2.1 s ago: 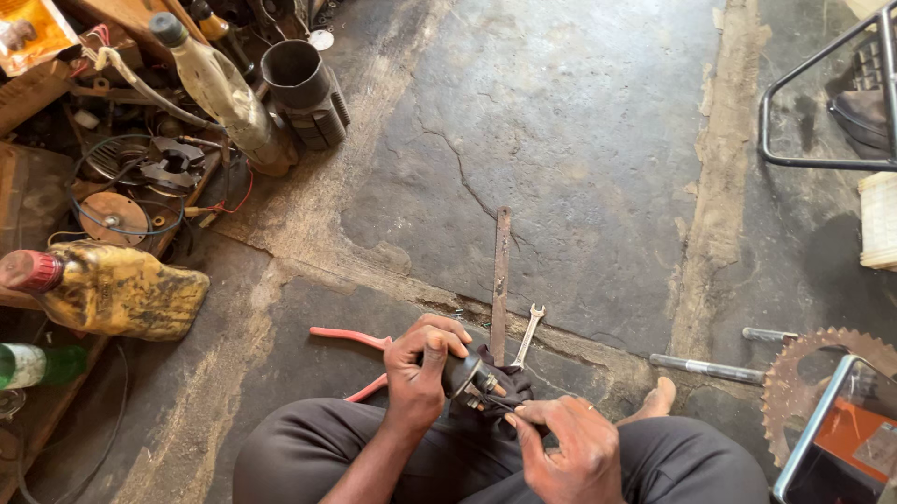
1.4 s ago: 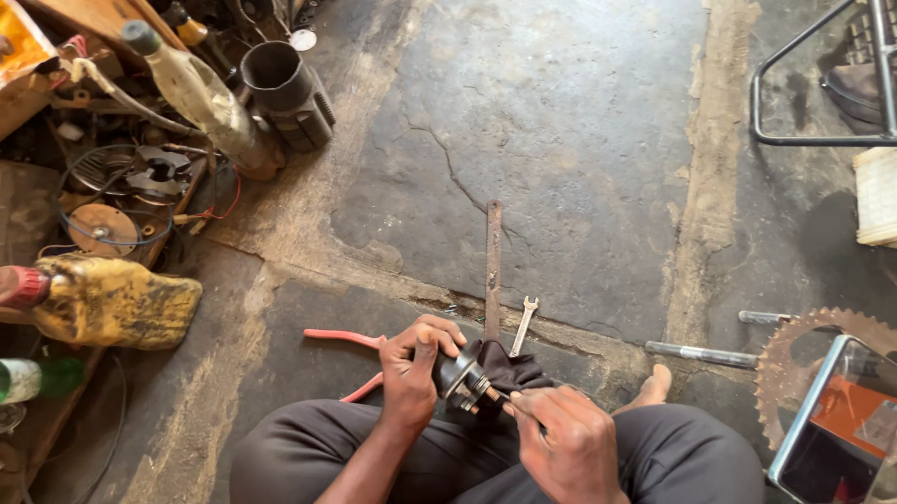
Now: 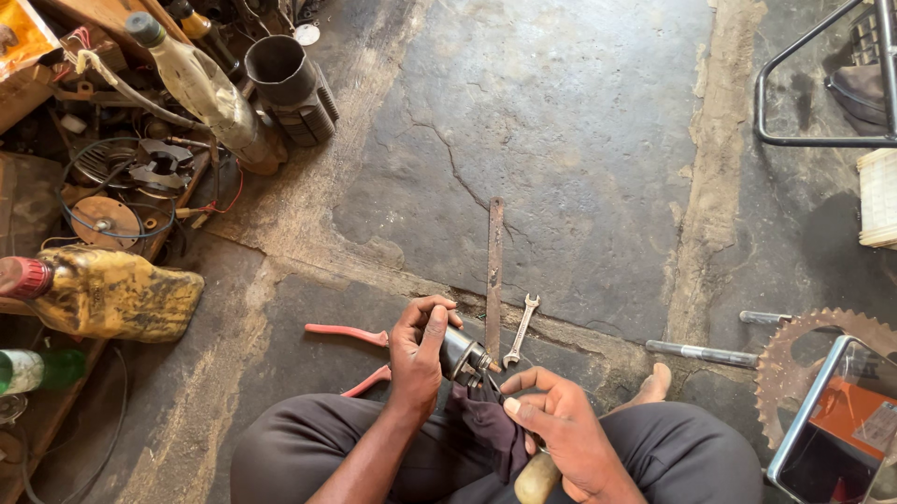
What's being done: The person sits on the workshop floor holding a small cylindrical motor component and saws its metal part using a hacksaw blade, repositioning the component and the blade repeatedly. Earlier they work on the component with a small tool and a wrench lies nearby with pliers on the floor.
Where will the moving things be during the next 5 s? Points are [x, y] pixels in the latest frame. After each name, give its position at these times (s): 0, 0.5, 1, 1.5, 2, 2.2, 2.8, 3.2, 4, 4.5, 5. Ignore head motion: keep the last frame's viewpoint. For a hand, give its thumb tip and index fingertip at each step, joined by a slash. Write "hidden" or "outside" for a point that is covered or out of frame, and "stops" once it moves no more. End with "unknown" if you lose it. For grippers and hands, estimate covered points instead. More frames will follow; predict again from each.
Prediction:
cylindrical starter solenoid: [461, 357] [474, 385] [485, 387] [481, 389] [454, 352] [463, 361] [463, 367] [463, 363] [460, 364] [457, 352] [439, 350]
screwdriver with pale yellow handle: [530, 455] [550, 435] [554, 446] [556, 450] [532, 442] [532, 435] [510, 412] [509, 406] [524, 458] [543, 452] [567, 464]
dark purple rag: [491, 424] [512, 412] [517, 415] [516, 395] [481, 392] [495, 377] [494, 385] [500, 380] [489, 382] [490, 377] [483, 382]
left hand: [442, 311]/[451, 307] [498, 340]/[493, 340] [508, 378]/[508, 363] [502, 380]/[511, 351] [444, 306]/[444, 298] [454, 316]/[454, 304] [463, 334]/[457, 330] [453, 327]/[446, 321] [454, 326]/[451, 319] [457, 329]/[452, 325] [423, 313]/[434, 309]
right hand: [506, 406]/[502, 396] [547, 384]/[546, 370] [532, 393]/[528, 370] [541, 394]/[529, 369] [522, 413]/[506, 392] [519, 403]/[507, 380] [504, 409]/[521, 399] [509, 405]/[521, 398] [504, 402]/[515, 389] [521, 389]/[535, 385] [534, 411]/[527, 394]

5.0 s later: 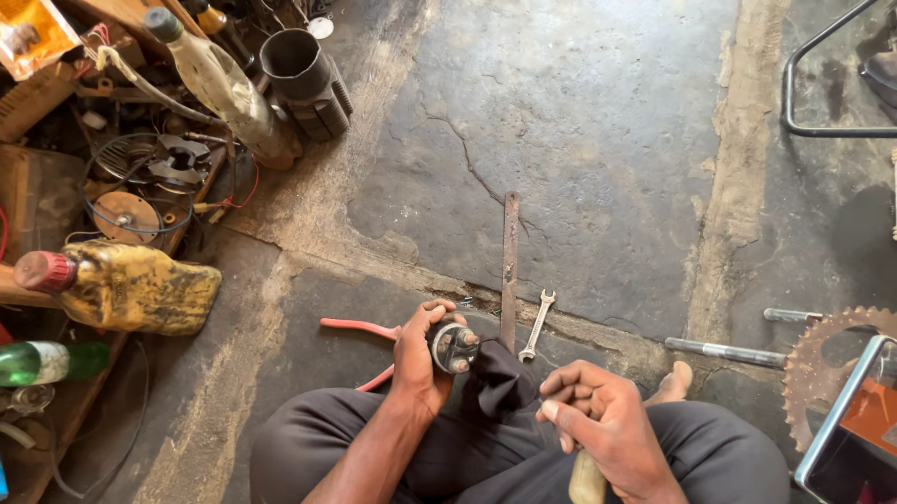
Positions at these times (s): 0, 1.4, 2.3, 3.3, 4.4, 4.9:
cylindrical starter solenoid: [453, 346] [474, 380] [460, 364] [465, 372] [471, 379] [478, 371]
screwdriver with pale yellow handle: [583, 462] [566, 420] [521, 479] [523, 467] [556, 468] [549, 463]
dark purple rag: [498, 378] [509, 369] [499, 365] [504, 363] [511, 363] [513, 364]
left hand: [437, 308]/[448, 304] [443, 304]/[484, 349] [410, 302]/[460, 330] [418, 308]/[464, 333] [422, 300]/[484, 342] [424, 304]/[482, 339]
right hand: [549, 408]/[543, 390] [548, 384]/[534, 369] [511, 410]/[507, 394] [506, 403]/[498, 389] [537, 406]/[532, 387] [529, 403]/[523, 385]

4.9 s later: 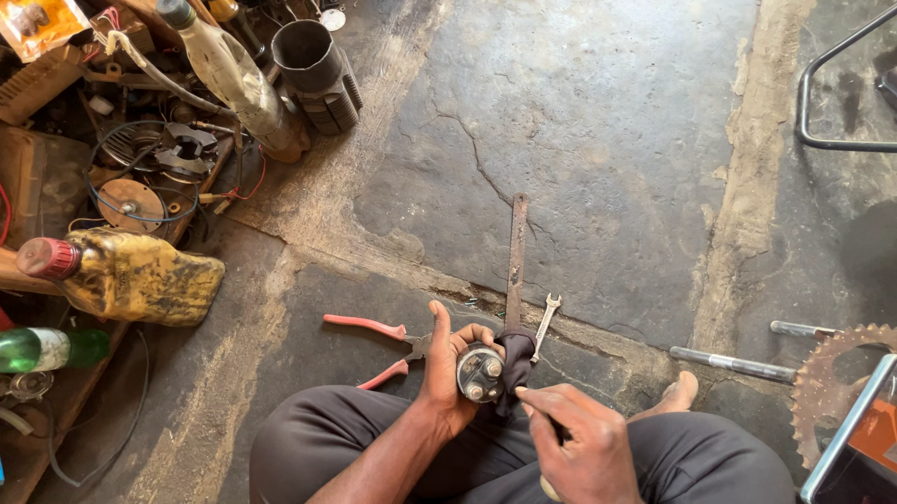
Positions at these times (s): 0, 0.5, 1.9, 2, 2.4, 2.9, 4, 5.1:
cylindrical starter solenoid: [479, 372] [484, 365] [502, 366] [507, 369] [509, 377] [517, 356] [481, 313] [476, 316]
screwdriver with pale yellow handle: [548, 469] [547, 445] [603, 443] [607, 441] [614, 455] [645, 393] [592, 341] [578, 362]
dark purple rag: [514, 367] [506, 395] [530, 379] [526, 379] [525, 381] [523, 388] [509, 386] hidden
left hand: [427, 304]/[484, 341] [432, 299]/[478, 329] [468, 301]/[496, 330] [475, 300]/[501, 329] [488, 305]/[504, 339] [501, 311]/[524, 334] [523, 337]/[498, 292] [505, 347]/[490, 287]
right hand: [531, 408]/[525, 390] [536, 433]/[522, 418] [594, 400]/[583, 386] [595, 411]/[586, 390] [586, 403]/[572, 396] [659, 349]/[642, 326] [604, 325]/[592, 304] [532, 443]/[525, 432]

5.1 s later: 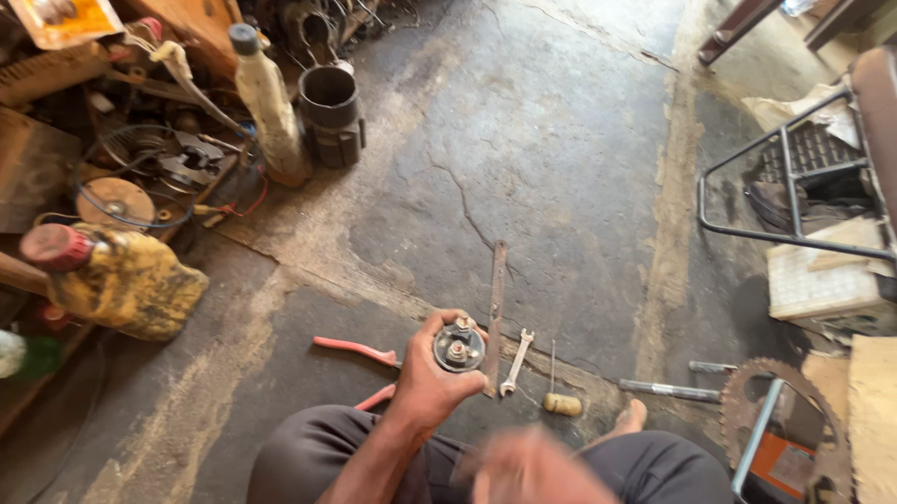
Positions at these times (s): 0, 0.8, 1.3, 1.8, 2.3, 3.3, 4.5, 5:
cylindrical starter solenoid: [458, 347] [469, 352] [458, 348] [458, 356] [460, 363] [478, 372] stops
small open-ended wrench: [517, 363] [519, 353] [506, 409] [484, 416] [501, 390] [527, 367] [562, 350] [546, 361]
left hand: [485, 376]/[472, 321] [490, 374]/[482, 333] [484, 350]/[454, 323] [487, 356]/[454, 327] [481, 369]/[470, 335] [493, 377]/[482, 346] [502, 392]/[487, 355] [502, 392]/[485, 355]
right hand: [495, 477]/[486, 467] [510, 343]/[516, 343] [501, 400]/[487, 408] [476, 416]/[458, 421] [486, 402]/[470, 415] [485, 380]/[504, 382] [512, 372]/[525, 339] [499, 385]/[508, 350]

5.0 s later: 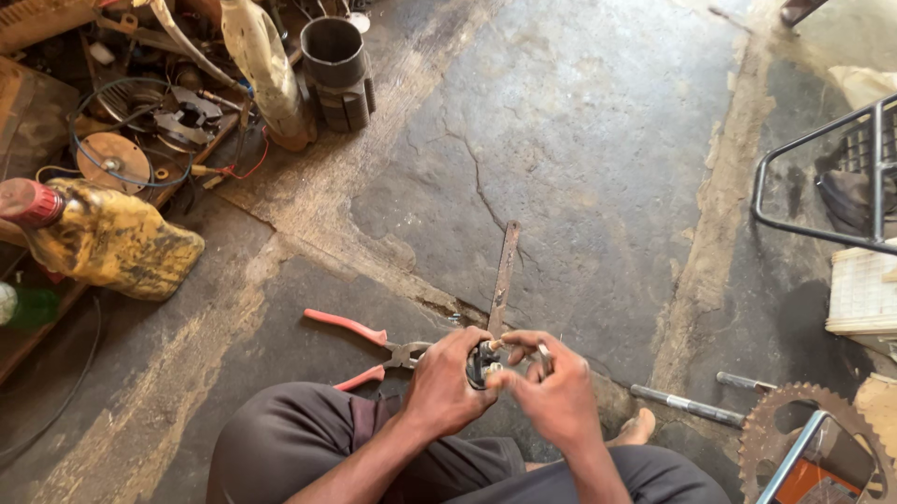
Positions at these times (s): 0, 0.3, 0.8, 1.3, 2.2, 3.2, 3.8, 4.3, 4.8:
cylindrical starter solenoid: [482, 364] [480, 364] [476, 362] [479, 362] [464, 343] stops
small open-ended wrench: [544, 360] [546, 360] [540, 363] [533, 363] [520, 348] hidden hidden hidden hidden
left hand: [501, 383]/[487, 342] [496, 379]/[485, 342] [492, 383]/[483, 342] [497, 379]/[484, 342] [494, 345]/[479, 341] [477, 358]/[471, 320] [470, 344]/[468, 312] [497, 362]/[476, 323] [488, 351]/[472, 314]
right hand: [499, 375]/[513, 339] [500, 374]/[505, 349] [495, 370]/[506, 351] [490, 377]/[498, 354] [520, 357]/[529, 339] [482, 363]/[495, 347] [501, 353]/[525, 335] [508, 368]/[516, 350] [483, 369]/[498, 337]

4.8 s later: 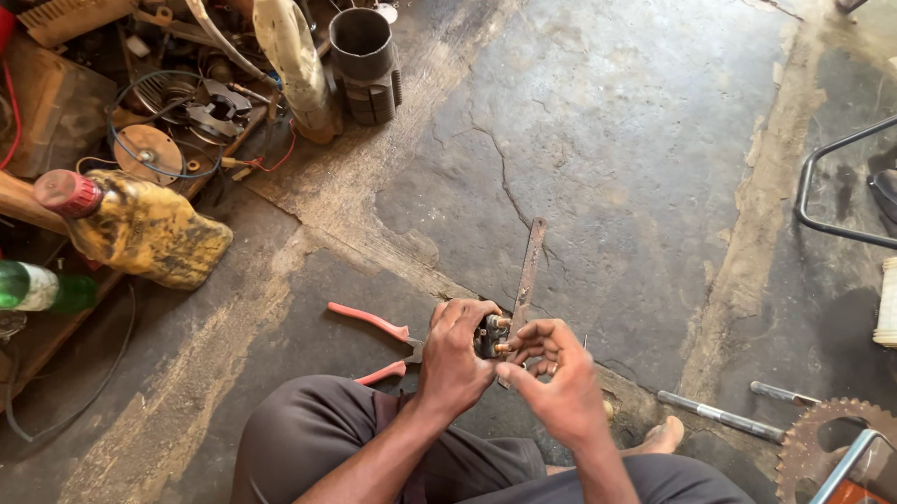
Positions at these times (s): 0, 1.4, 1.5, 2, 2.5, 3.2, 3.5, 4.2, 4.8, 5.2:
cylindrical starter solenoid: [489, 337] [451, 294] [465, 300] [483, 316] [488, 338] [504, 414] [501, 410] [501, 423] [500, 427] [511, 420]
dark purple rag: [392, 413] [392, 413] [392, 413] [415, 470] [478, 441] [530, 493] [537, 464] [529, 437] [527, 440] [553, 459]
left hand: [510, 350]/[495, 312] [490, 308]/[467, 268] [502, 317]/[479, 275] [511, 335]/[495, 293] [511, 362]/[502, 319] [523, 455]/[519, 396] [515, 432]/[516, 386] [518, 459]/[512, 401] [518, 470]/[518, 417] [526, 456]/[525, 403]
right hand: [504, 368]/[520, 337] [510, 370]/[516, 354] [534, 356]/[539, 346] [441, 413]/[454, 401] [550, 405]/[535, 419] [558, 438]/[552, 412] [550, 429]/[557, 412] [522, 449]/[522, 432] [529, 459]/[522, 435] [591, 444]/[581, 417]

